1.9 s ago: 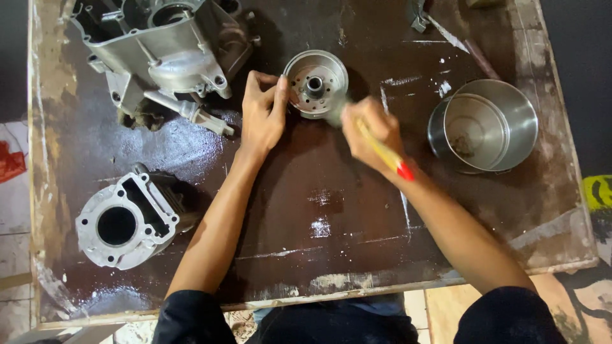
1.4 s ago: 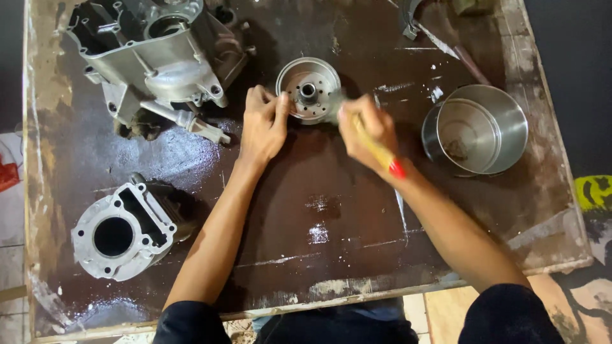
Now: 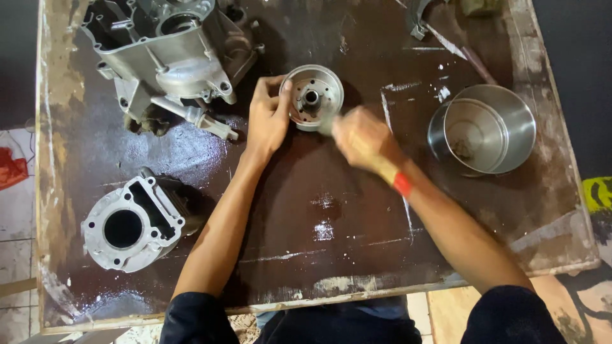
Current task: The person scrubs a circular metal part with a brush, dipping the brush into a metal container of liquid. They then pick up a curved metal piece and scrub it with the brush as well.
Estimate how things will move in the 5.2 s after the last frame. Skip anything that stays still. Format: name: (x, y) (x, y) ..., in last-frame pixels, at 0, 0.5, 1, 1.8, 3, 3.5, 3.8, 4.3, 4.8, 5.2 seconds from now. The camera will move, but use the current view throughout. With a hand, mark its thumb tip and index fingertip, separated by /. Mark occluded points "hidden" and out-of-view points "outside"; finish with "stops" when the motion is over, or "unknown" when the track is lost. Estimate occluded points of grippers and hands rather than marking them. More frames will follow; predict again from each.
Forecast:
yellow paintbrush with red tip: (367, 156) (358, 166) (358, 159) (371, 162) (387, 85) (355, 87) (349, 92) (344, 91) (335, 67) (314, 109)
round metal flywheel with holes: (312, 97) (310, 98) (309, 97) (310, 119) (310, 108) (312, 109) (311, 110) (313, 111) (315, 109) (317, 100)
left hand: (289, 84)/(293, 106) (278, 79)/(284, 88) (274, 72)/(275, 90) (286, 93)/(291, 93) (322, 146)/(294, 71) (321, 144)/(295, 74) (320, 144)/(294, 74) (320, 145)/(295, 77) (323, 145)/(295, 76) (316, 144)/(296, 74)
right hand: (336, 124)/(344, 127) (335, 132)/(342, 139) (338, 123)/(342, 125) (350, 104)/(353, 106) (341, 85)/(352, 80) (323, 84)/(330, 87) (320, 83)/(331, 89) (321, 86)/(329, 90) (302, 70)/(311, 75) (289, 100)/(298, 103)

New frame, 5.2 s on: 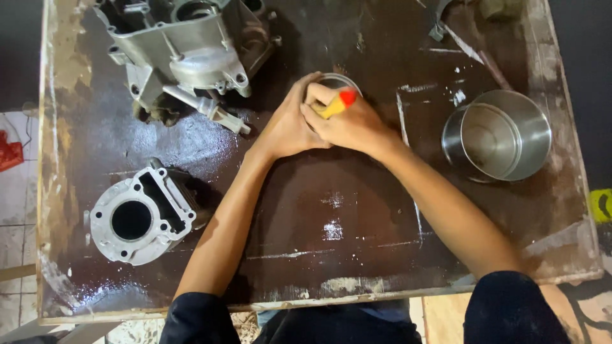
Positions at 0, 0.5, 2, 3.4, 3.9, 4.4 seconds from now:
yellow paintbrush with red tip: (333, 107) (352, 102) (375, 99) (362, 23) (402, 39) (436, 53)
round metal flywheel with holes: (334, 98) (331, 106) (331, 109) (348, 33) (351, 16) (351, 16)
curved metal brake shoe: (441, 10) (441, 10) (441, 10) (441, 10) (441, 10) (413, 19)
left hand: (331, 143)/(316, 71) (340, 143)/(320, 71) (336, 146)/(316, 74) (353, 71)/(336, 7) (423, 49)/(415, 17) (388, 37)/(384, 31)
right hand: (309, 97)/(317, 101) (321, 105)/(324, 103) (344, 94)/(353, 97) (369, 42)/(381, 40) unknown

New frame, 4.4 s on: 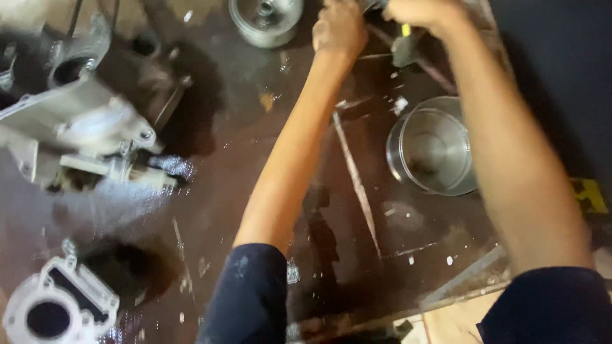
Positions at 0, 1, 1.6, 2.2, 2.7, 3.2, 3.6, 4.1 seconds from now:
yellow paintbrush with red tip: (405, 32) (526, 127) (349, 127) (314, 190) (325, 178) (327, 178) (329, 172) (325, 164)
curved metal brake shoe: (368, 5) (214, 202) (233, 181) (227, 174) (220, 183) (234, 177) (223, 182) (225, 179)
left hand: (351, 18)/(346, 10) (232, 112)/(281, 103) (241, 106)/(294, 102) (225, 102)/(285, 100) (230, 97)/(278, 116) (238, 106)/(281, 116) (231, 105)/(288, 110) (234, 104)/(293, 112)
right hand: outside (483, 129)/(498, 125) (304, 117)/(305, 104) (283, 162)/(286, 152) (282, 166)/(283, 158) (281, 169)/(282, 162) (293, 142)/(296, 133) (292, 136)/(295, 128)

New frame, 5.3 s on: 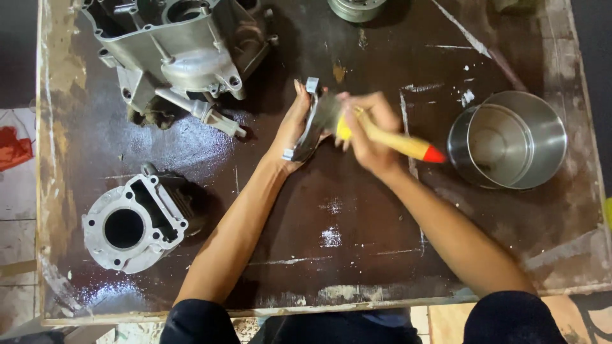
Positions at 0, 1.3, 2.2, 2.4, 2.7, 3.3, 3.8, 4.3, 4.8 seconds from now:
yellow paintbrush with red tip: (378, 135) (376, 132) (366, 157) (376, 142) (371, 148) (368, 136) (368, 143) (363, 155) (371, 147)
curved metal brake shoe: (313, 120) (312, 121) (311, 120) (322, 123) (315, 131) (317, 125) (315, 117) (317, 125) (324, 109)
left hand: (300, 88)/(329, 89) (302, 89)/(323, 89) (298, 89)/(316, 91) (315, 95)/(329, 85) (314, 97)/(315, 75) (307, 91)/(322, 90) (305, 93)/(329, 86) (284, 90)/(330, 96) (319, 105)/(331, 87)
right hand: (338, 131)/(341, 127) (335, 123)/(337, 122) (335, 136)/(342, 132) (350, 120)/(355, 114) (333, 136)/(339, 128) (345, 112)/(352, 105) (347, 108)/(353, 100) (338, 120)/(345, 116) (347, 117)/(355, 109)

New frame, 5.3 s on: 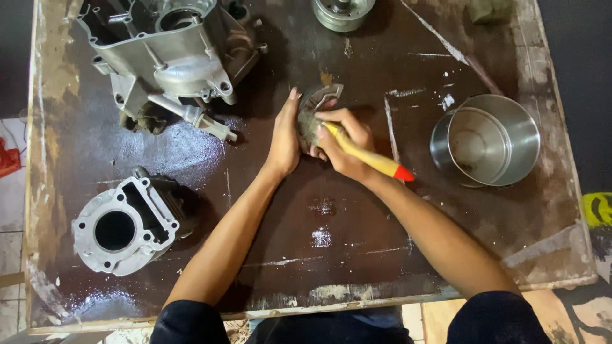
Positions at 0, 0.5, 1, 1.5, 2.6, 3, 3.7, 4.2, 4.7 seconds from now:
yellow paintbrush with red tip: (353, 149) (356, 151) (358, 146) (361, 143) (361, 145) (365, 128) (368, 123) (377, 120) (488, 114)
curved metal brake shoe: (309, 113) (315, 107) (316, 109) (317, 108) (312, 106) (309, 101) (309, 102) (314, 100) (323, 103)
left hand: (292, 94)/(312, 92) (304, 95)/(325, 101) (302, 95)/(319, 98) (301, 96)/(318, 100) (297, 95)/(315, 102) (290, 90)/(314, 96) (299, 102)/(315, 90) (302, 96)/(323, 95) (300, 96)/(325, 102)
right hand: (330, 120)/(331, 113) (332, 117)/(333, 102) (338, 111)/(339, 97) (345, 108)/(345, 92) (327, 120)/(326, 109) (349, 96)/(350, 85) (344, 103)/(345, 91) (343, 101)/(348, 90) (473, 119)/(487, 112)

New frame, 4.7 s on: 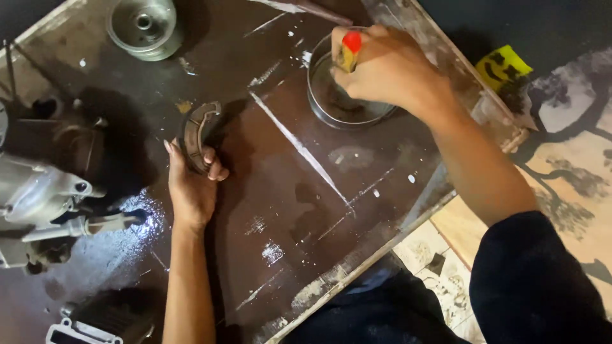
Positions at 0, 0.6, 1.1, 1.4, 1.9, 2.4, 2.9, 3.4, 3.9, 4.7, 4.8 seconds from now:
yellow paintbrush with red tip: (346, 60) (360, 65) (253, 143) (247, 154) (250, 138) (253, 138) (249, 149) (254, 158) (250, 162) (250, 152) (254, 134)
left hand: (165, 145)/(198, 133) (190, 149)/(202, 130) (174, 146)/(207, 140) (172, 150)/(200, 133) (169, 146)/(203, 132) (172, 147)/(196, 126) (193, 147)/(197, 130) (186, 143)/(202, 139) (192, 146)/(198, 144) (189, 143)/(193, 132) (187, 143)/(196, 128)
right hand: (336, 73)/(344, 59) (304, 54)/(310, 39) (211, 125)/(218, 118) (211, 139)/(218, 134) (216, 124)/(223, 115) (218, 127)/(226, 114) (216, 144)/(221, 128) (215, 151)/(218, 138) (210, 154)/(213, 142) (214, 142)/(216, 125) (220, 122)/(224, 103)

